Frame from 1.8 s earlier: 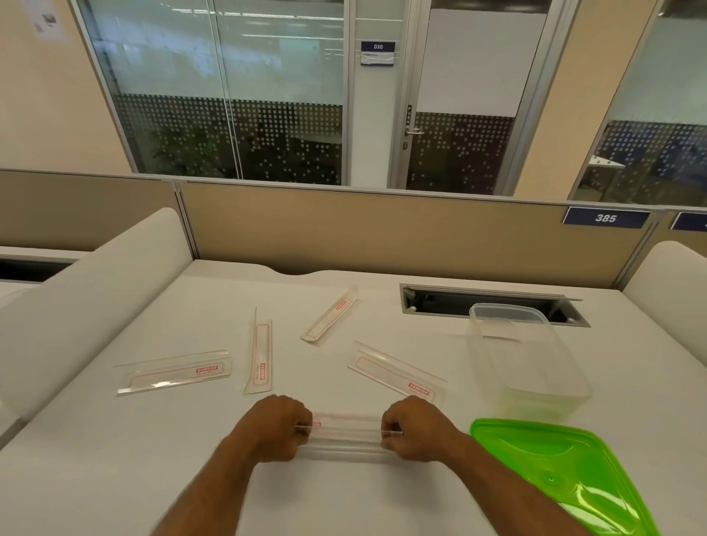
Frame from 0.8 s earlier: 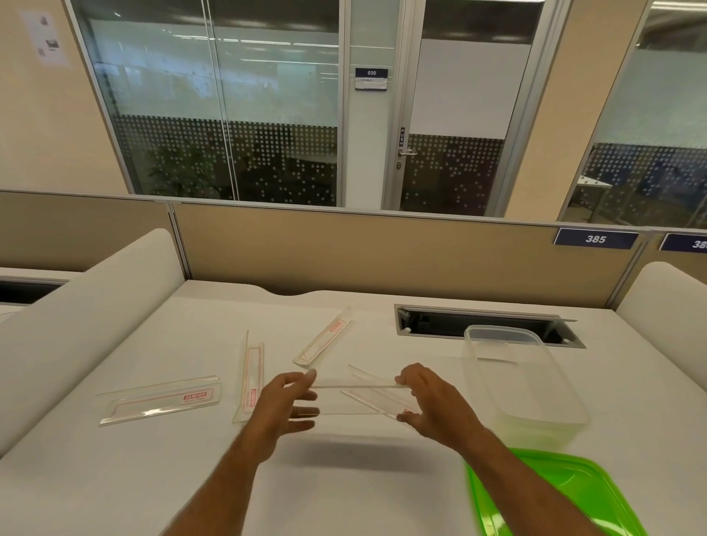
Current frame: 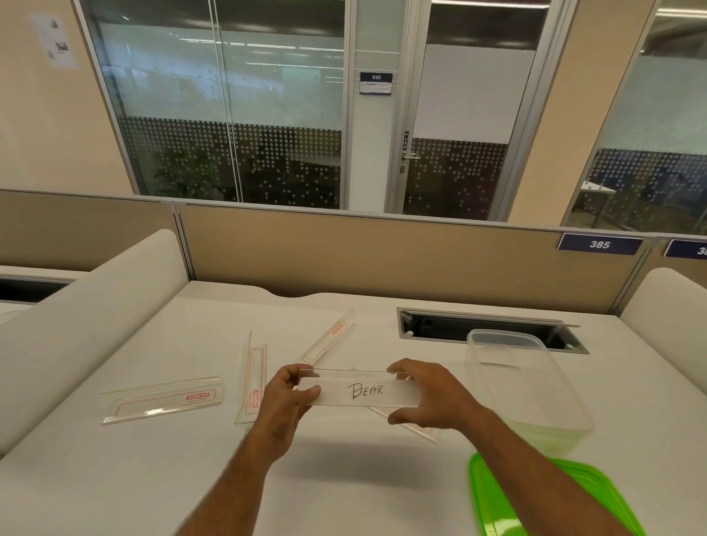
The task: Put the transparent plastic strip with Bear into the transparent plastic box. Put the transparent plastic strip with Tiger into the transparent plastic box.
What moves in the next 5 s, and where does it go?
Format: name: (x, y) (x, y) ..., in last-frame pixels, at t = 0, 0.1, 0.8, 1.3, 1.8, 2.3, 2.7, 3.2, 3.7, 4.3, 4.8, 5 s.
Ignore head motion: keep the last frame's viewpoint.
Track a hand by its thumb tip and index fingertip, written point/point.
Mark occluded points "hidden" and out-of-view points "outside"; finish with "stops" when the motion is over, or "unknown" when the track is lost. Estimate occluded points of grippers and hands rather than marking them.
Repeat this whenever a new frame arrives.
transparent plastic strip labeled Bear: (360, 389) (360, 390) (382, 391) (503, 338) (512, 382) (515, 386) stops
transparent plastic strip labeled Tiger: (398, 416) (398, 416) (398, 416) (398, 416) (398, 416) (398, 416) (398, 416) (391, 404) (379, 395) (387, 383) (379, 353) (385, 353)
left hand: (319, 395)/(315, 376) (319, 397)/(315, 376) (341, 377)/(332, 357) (357, 404)/(327, 371) (365, 413)/(330, 374) (364, 411)/(329, 372) (358, 385)/(338, 358) (360, 376)/(363, 372) (350, 382)/(358, 380) (338, 340)/(341, 346) (405, 364)/(371, 344) (402, 376)/(377, 346)
right hand: (386, 421)/(386, 370) (385, 421)/(385, 371) (373, 415)/(379, 383) (479, 344)/(513, 339) (493, 394)/(526, 390) (496, 395)/(529, 393) (468, 333)/(474, 329) (408, 396)/(404, 393) (404, 414)/(396, 380) (403, 399)/(400, 371) (382, 385)/(396, 343) (403, 349)/(416, 320)

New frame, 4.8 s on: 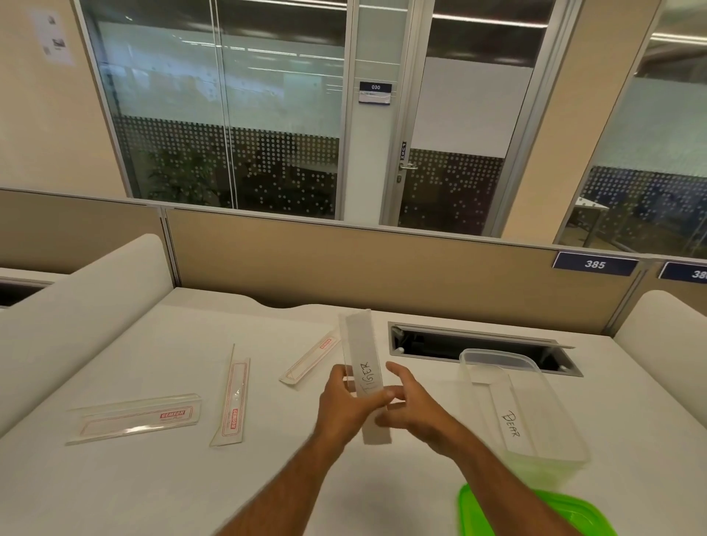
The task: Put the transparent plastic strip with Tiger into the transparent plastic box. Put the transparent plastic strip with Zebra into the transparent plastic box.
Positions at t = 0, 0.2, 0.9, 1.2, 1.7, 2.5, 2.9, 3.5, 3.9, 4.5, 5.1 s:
transparent plastic strip labeled Tiger: (366, 376) (372, 377) (377, 373) (372, 384) (396, 403) (515, 410) (515, 418) (516, 420) (514, 416) (510, 410) (510, 410)
transparent plastic strip labeled Zebra: (312, 358) (312, 358) (312, 358) (312, 358) (312, 358) (312, 358) (312, 358) (312, 358) (312, 358) (313, 351) (333, 359)
left hand: (392, 389)/(357, 366) (389, 402)/(364, 368) (343, 380)/(342, 366) (340, 382)/(341, 372) (360, 380)/(346, 359) (338, 448)/(313, 405) (338, 452)/(314, 425) (337, 443)/(315, 404) (321, 382)/(310, 358) (308, 362)/(301, 351) (312, 380)/(315, 378)
right hand: (368, 411)/(384, 364) (391, 373)/(406, 341) (413, 367)/(416, 348) (399, 400)/(406, 373) (389, 424)/(398, 392) (500, 408)/(525, 403) (495, 422)/(521, 417) (493, 390)/(517, 397) (415, 336)/(423, 334) (339, 361)/(319, 333) (357, 374)/(352, 358)

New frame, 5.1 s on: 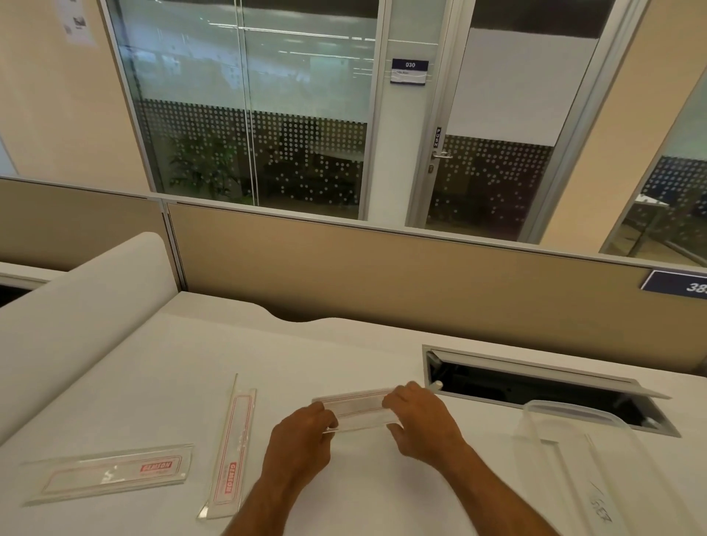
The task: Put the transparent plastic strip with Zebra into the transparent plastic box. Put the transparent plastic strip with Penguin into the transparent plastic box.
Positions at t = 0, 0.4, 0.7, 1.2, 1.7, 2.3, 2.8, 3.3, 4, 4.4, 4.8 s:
transparent plastic strip labeled Zebra: (358, 410) (388, 434) (402, 447) (414, 459) (412, 455) (408, 476) (465, 474) (603, 486) (580, 504) (579, 504) (574, 512)
left hand: (330, 433)/(334, 430) (336, 472)/(341, 461) (358, 466)/(335, 441) (356, 421)/(350, 423) (350, 454)/(342, 419) (348, 476)/(350, 436) (378, 464)/(354, 428) (368, 525)/(336, 461) (369, 531)/(341, 459) (369, 530)/(341, 459) (369, 522)/(338, 457)
right hand: (387, 425)/(381, 402) (424, 465)/(420, 405) (432, 482)/(437, 431) (446, 482)/(452, 435) (449, 491)/(459, 411) (437, 532)/(420, 445) (443, 502)/(462, 441) (564, 485)/(613, 474) (565, 508)/(584, 501) (557, 509)/(578, 506) (553, 481)/(577, 478)

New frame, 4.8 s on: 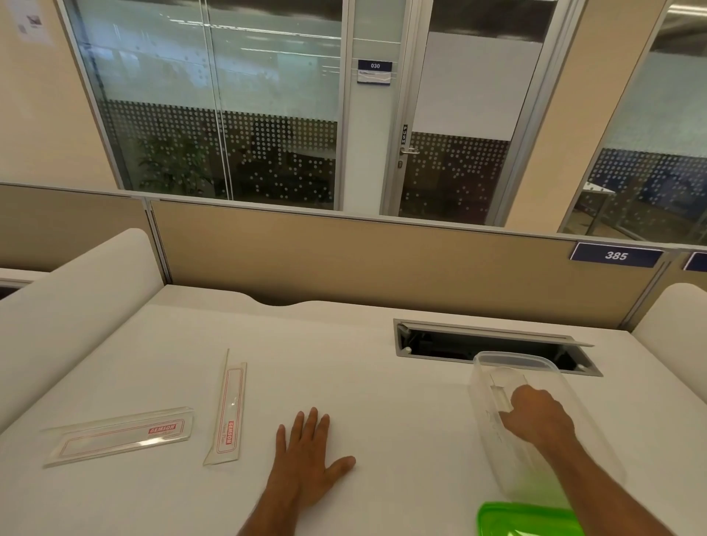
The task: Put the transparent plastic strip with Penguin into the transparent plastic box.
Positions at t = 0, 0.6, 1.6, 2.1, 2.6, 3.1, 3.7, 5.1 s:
transparent plastic strip labeled Zebra: (511, 431) (495, 423) stops
transparent plastic strip labeled Penguin: (228, 411) (228, 411) (232, 416) (292, 408) (331, 388) (342, 393) (343, 392) (490, 373)
left hand: (350, 454)/(322, 410) (278, 385)/(275, 361) (211, 398)/(227, 389) (248, 408)/(254, 403) (281, 411)/(283, 400) (298, 370)/(294, 378) (293, 390)/(289, 376) (357, 453)/(330, 404)
right hand: (495, 408)/(513, 405) (357, 363)/(367, 353) (250, 433)/(251, 430) (339, 417)/(334, 398) (358, 419)/(365, 379) (375, 418)/(379, 385) (370, 422)/(375, 366) (464, 376)/(497, 369)

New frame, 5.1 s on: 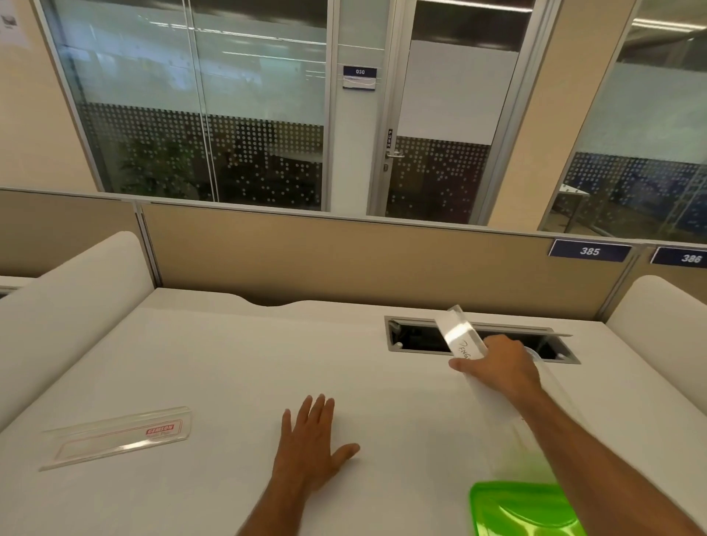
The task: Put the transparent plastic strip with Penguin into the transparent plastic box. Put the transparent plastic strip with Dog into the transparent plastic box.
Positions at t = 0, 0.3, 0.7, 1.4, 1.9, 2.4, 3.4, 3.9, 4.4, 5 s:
transparent plastic strip labeled Penguin: (477, 360) (507, 384) (503, 404) (502, 406) hidden hidden hidden hidden hidden hidden
transparent plastic strip labeled Dog: (116, 438) (116, 438) (116, 438) (116, 438) (116, 438) (116, 438) (138, 435) (194, 412) (260, 410) (302, 423)
left hand: (355, 441)/(327, 397) (357, 441)/(327, 398) (357, 436)/(329, 395) (359, 437)/(329, 400) (342, 415)/(315, 370) (250, 417)/(222, 371) (89, 430)/(95, 427) (143, 404)/(148, 410) (234, 399)/(234, 400) (278, 386)/(273, 396)
right hand: (453, 364)/(484, 357) (483, 380)/(519, 382) (478, 396)/(502, 402) (481, 392)/(501, 399) (418, 349)/(434, 330) (287, 389)/(306, 351) (188, 412)/(187, 412) (218, 409)/(222, 381) (279, 425)/(282, 383) (331, 409)/(331, 397)

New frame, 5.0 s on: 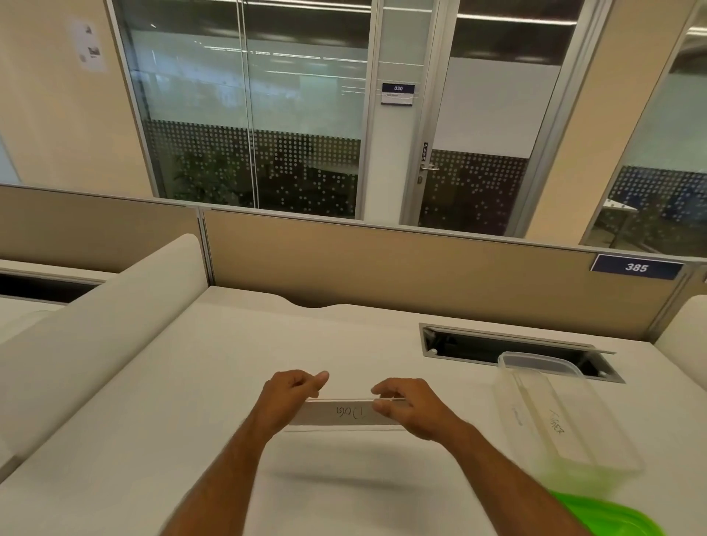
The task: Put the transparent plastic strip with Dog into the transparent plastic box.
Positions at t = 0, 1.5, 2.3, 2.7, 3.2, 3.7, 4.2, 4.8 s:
transparent plastic strip labeled Dog: (347, 412) (393, 379) (389, 385) (398, 409) (477, 363) (538, 389) (544, 409) (545, 413)
left hand: (328, 375)/(321, 385) (388, 410)/(371, 375) (363, 387)/(349, 358) (376, 400)/(362, 364) (389, 407)/(359, 371) (388, 425)/(361, 390) stops
right hand: (374, 401)/(373, 391) (424, 352)/(440, 330) (417, 394)/(423, 356) (390, 434)/(388, 393) (462, 366)/(488, 355) (517, 393)/(548, 395) (519, 410)/(542, 405) (514, 410)/(540, 409)

